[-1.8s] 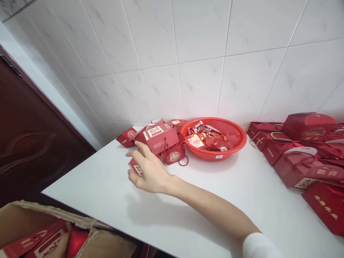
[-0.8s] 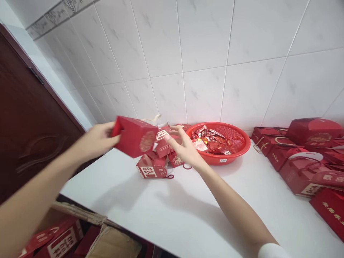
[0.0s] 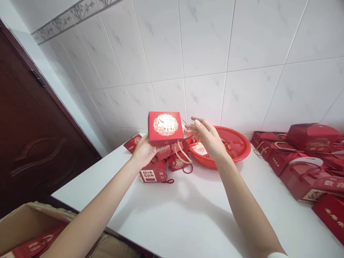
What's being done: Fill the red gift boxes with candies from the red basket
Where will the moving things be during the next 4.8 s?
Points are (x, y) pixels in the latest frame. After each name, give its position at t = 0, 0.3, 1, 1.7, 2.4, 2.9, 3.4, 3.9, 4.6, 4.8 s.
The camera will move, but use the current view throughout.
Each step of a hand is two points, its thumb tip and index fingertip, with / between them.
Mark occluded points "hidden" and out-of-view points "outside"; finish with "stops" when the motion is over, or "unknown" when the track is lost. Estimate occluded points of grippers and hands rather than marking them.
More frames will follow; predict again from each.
red gift box with tan rope handles: (166, 129) (179, 131) (211, 146) (213, 133) (219, 130) (213, 134) (212, 135) (212, 130) (209, 148) (215, 154)
left hand: (162, 132)/(164, 129) (176, 132)/(179, 131) (201, 145)/(205, 124) (199, 119)/(205, 113) (216, 150)/(202, 109) (214, 156)/(198, 117) (212, 157)/(196, 119) (189, 132)/(198, 120) (211, 171)/(194, 134) (209, 171)/(205, 135)
right hand: (195, 120)/(190, 119) (205, 120)/(193, 131) (219, 117)/(211, 125) (219, 131)/(226, 107) (220, 127)/(221, 112) (219, 124)/(216, 111) (218, 127)/(216, 111) (209, 136)/(220, 104) (215, 151)/(210, 137) (216, 163)/(209, 151)

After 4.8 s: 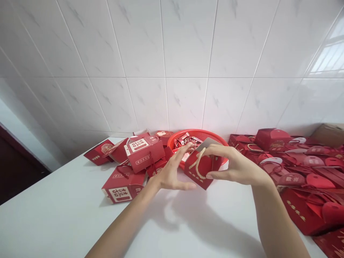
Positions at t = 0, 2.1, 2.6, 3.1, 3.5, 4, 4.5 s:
red gift box with tan rope handles: (203, 165) (170, 196) (169, 195) (169, 194) (173, 193) (176, 190) (179, 193)
dark red gift box with red cord handles: hidden hidden hidden (111, 155) (77, 189) stops
right hand: (205, 176)/(197, 162) (178, 200)/(177, 202) (181, 206)/(177, 203) (182, 204)/(179, 200) (183, 201)/(180, 199) (188, 193)/(188, 195) (190, 188)/(195, 187)

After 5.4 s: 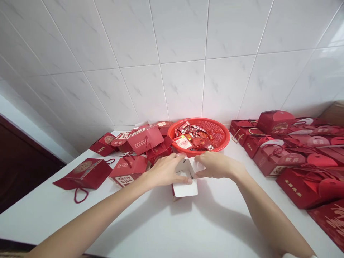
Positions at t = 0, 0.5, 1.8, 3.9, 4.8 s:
left hand: (193, 181)/(186, 158) (190, 174)/(188, 164) (198, 149)/(201, 145) (196, 152)/(196, 150) (192, 153)/(201, 151)
right hand: (197, 176)/(199, 170) (204, 171)/(203, 165) (203, 130)/(203, 128) (215, 120)/(218, 120) (212, 122)/(215, 120)

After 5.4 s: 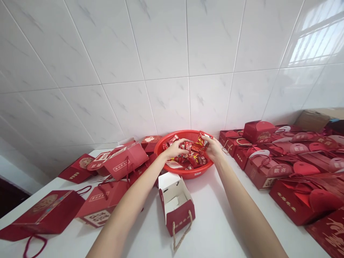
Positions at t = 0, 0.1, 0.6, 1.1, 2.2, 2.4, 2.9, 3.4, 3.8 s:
red gift box with tan rope handles: (177, 204) (177, 204) (177, 204) (177, 204) (178, 211) (182, 214) (183, 218) (188, 221) (189, 228)
handful of red-wrapped candies: (203, 140) (203, 140) (197, 147) (195, 147) (170, 216) (170, 216) (170, 216) hidden hidden
left hand: (190, 152)/(192, 142) (189, 151)/(191, 140) (190, 150)/(191, 138) (178, 152)/(184, 140) (155, 216)/(168, 190) (159, 224)/(170, 197) (183, 202)/(170, 194) (178, 197)/(176, 183) (191, 231)/(183, 218)
right hand: (200, 136)/(202, 135) (198, 137)/(201, 136) (194, 143)/(198, 141) (193, 139)/(198, 138) (173, 187)/(171, 188) (189, 200)/(183, 192) (184, 244)/(182, 209) (190, 216)/(195, 197) (194, 217)/(193, 192)

